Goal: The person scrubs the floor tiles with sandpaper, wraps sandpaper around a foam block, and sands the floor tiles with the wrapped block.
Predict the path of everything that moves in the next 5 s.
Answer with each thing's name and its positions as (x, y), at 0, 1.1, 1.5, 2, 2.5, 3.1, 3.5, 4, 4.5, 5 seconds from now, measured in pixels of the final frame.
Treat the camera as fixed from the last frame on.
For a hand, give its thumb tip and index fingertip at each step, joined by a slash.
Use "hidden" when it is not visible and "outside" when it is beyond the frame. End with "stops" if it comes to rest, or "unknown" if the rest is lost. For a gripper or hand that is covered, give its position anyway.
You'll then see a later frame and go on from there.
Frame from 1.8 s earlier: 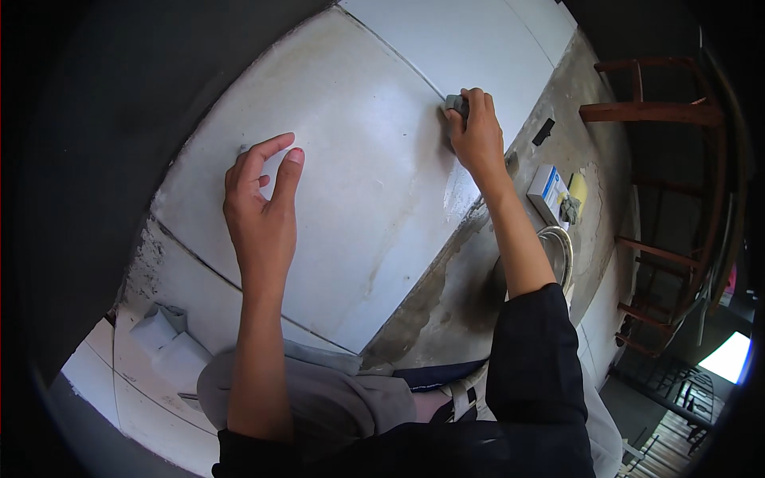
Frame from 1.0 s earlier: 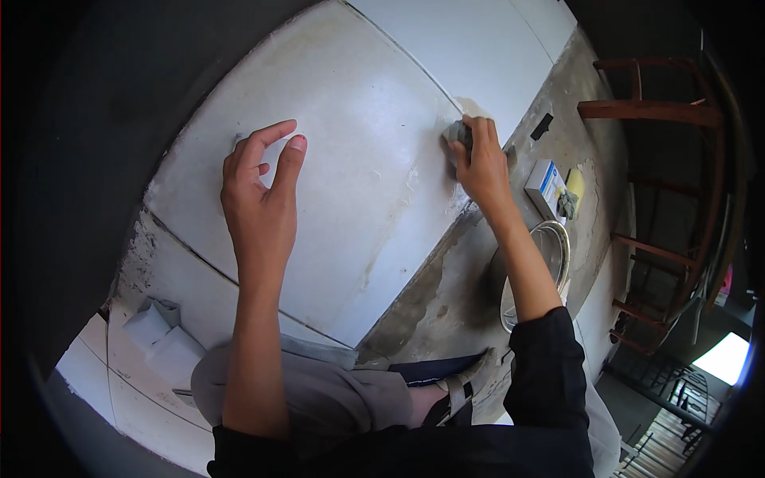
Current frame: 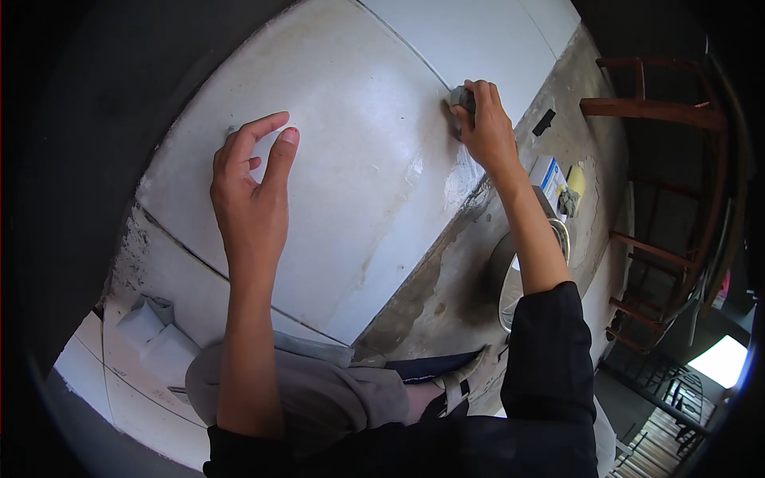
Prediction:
small foam block wrapped in gray sandpaper: (463, 102) (442, 130) (443, 119) (454, 89) (446, 86) (455, 115) (442, 88) (433, 152) (425, 203) (409, 220)
right hand: (457, 116)/(468, 94) (444, 123)/(458, 101) (439, 123)/(453, 101) (444, 98)/(459, 82) (442, 101)/(454, 80) (447, 118)/(458, 93) (438, 99)/(449, 78) (434, 159)/(443, 132) (426, 204)/(436, 176) (410, 227)/(418, 194)

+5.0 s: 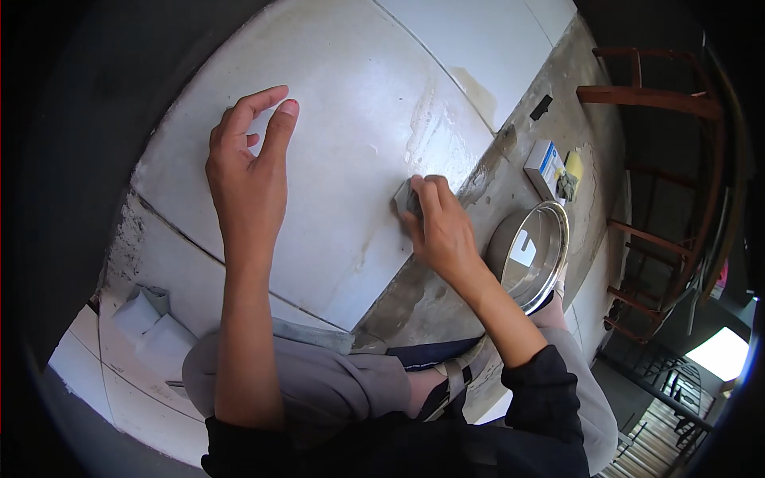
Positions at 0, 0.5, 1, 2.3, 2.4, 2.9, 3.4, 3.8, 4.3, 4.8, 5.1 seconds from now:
small foam block wrapped in gray sandpaper: (409, 200) (422, 175) (410, 181) (488, 200) (479, 197) (538, 259) (524, 261) (408, 270) (378, 235) (357, 287) (357, 247)
left hand: (290, 105)/(284, 100) (289, 104)/(282, 100) (286, 102)/(281, 97) (472, 250)/(472, 239) (467, 245)/(472, 234) (345, 147)/(363, 124) (313, 115)/(317, 99) (308, 113)/(312, 98) (295, 114)/(300, 99) (295, 111)/(299, 96) (290, 110)/(295, 95)
right hand: (410, 207)/(417, 173) (415, 187)/(430, 160) (401, 200)/(417, 171) (510, 200)/(501, 179) (506, 199)/(495, 175) (544, 257)/(546, 243) (516, 265)/(529, 250) (410, 281)/(422, 251) (372, 254)/(380, 227) (359, 292)/(361, 266) (357, 263)/(361, 233)

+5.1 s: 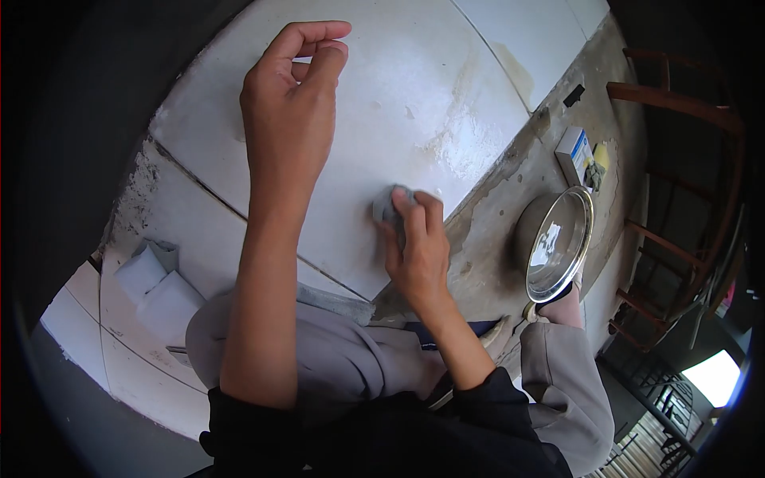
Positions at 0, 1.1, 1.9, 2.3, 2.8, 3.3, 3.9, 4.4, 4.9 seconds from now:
small foam block wrapped in gray sandpaper: (392, 208) (359, 259) (381, 238) (377, 246) (414, 206) (423, 204) (366, 248) (411, 197) (452, 135)
large white foam block: (287, 98) (287, 98) (287, 98) (287, 98) (287, 98) (287, 98) (287, 98) (309, 78) (314, 63)
left hand: (345, 48)/(349, 36) (348, 45)/(348, 28) (331, 48)/(338, 35) (335, 48)/(339, 38) (331, 52)/(336, 41) (330, 49)/(334, 38) (308, 108)/(281, 61) (297, 108)/(274, 48) (312, 95)/(280, 33)
right hand: (389, 225)/(399, 192) (359, 270)/(360, 238) (387, 249)/(382, 219) (384, 255)/(384, 224) (405, 226)/(417, 192) (409, 224)/(423, 192) (379, 256)/(381, 220) (416, 201)/(424, 169) (450, 142)/(461, 117)

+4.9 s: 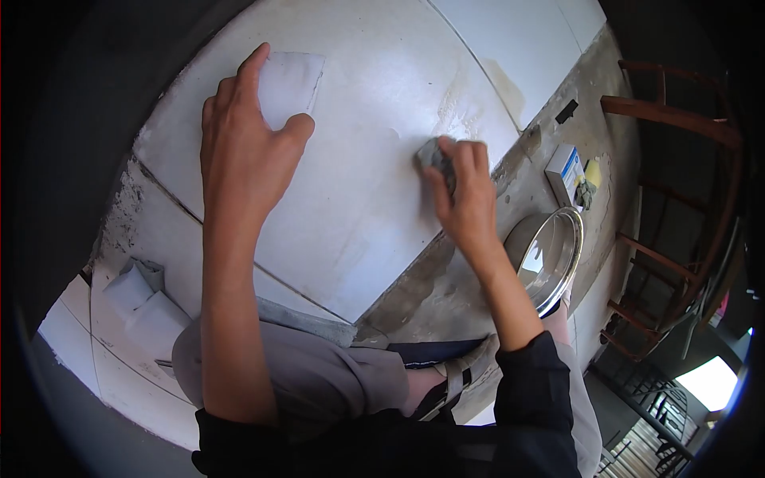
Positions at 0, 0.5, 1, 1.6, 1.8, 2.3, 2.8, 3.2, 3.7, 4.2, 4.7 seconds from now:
small foam block wrapped in gray sandpaper: (435, 159) (460, 112) (473, 86) (422, 111) (411, 108) (450, 69) (471, 46) (457, 51) (472, 88) (422, 160) (561, 283)
large white foam block: (287, 91) (292, 93) (293, 90) (295, 87) (298, 97) (300, 96) (294, 93) (284, 79) (277, 84) (323, 93) (279, 81)
right hand: (433, 166)/(446, 140) (450, 119)/(463, 97) (459, 93)/(474, 77) (412, 121)/(427, 96) (410, 114)/(425, 88) (440, 75)/(455, 56) (454, 54)/(471, 41) (442, 58)/(459, 43) (451, 101)/(466, 82) (410, 175)/(426, 149) (555, 279)/(565, 271)

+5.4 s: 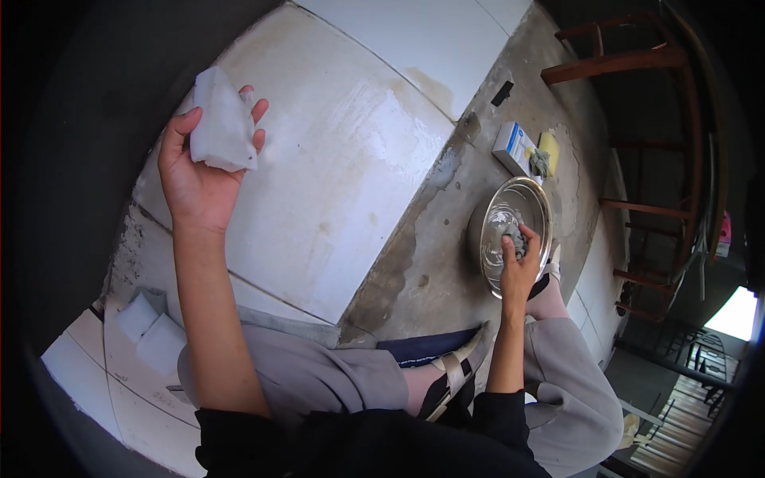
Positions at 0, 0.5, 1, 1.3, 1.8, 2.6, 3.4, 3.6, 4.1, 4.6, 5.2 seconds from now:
small foam block wrapped in gray sandpaper: (515, 239) (343, 243) (337, 261) (337, 250) (335, 266) (336, 208) (366, 172) (363, 173) (364, 172) (361, 168) (360, 164)
right hand: (505, 238)/(520, 227) (344, 258)/(346, 225) (335, 272)/(334, 240) (335, 264)/(337, 232) (335, 273)/(334, 242) (336, 221)/(340, 191) (362, 181)/(373, 149) (363, 195)/(370, 153) (382, 195)/(371, 149) (374, 206)/(374, 147) (363, 182)/(366, 144)

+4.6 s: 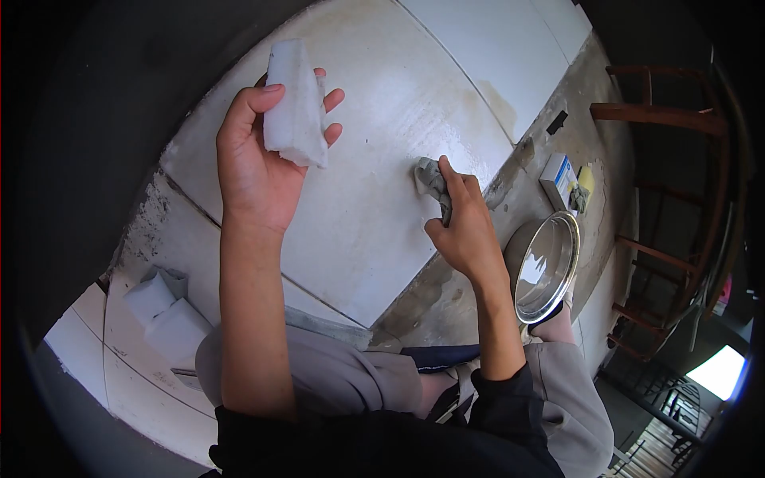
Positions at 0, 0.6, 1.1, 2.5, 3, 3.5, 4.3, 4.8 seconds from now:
small foam block wrapped in gray sandpaper: (430, 179) (430, 175) (417, 200) (457, 166) (428, 189) (393, 230) (429, 168) (398, 228)
right hand: (437, 221)/(447, 160) (430, 194)/(440, 155) (415, 203)/(430, 173) (449, 180)/(459, 151) (425, 205)/(434, 177) (407, 225)/(413, 192) (421, 187)/(430, 157) (409, 226)/(415, 194)

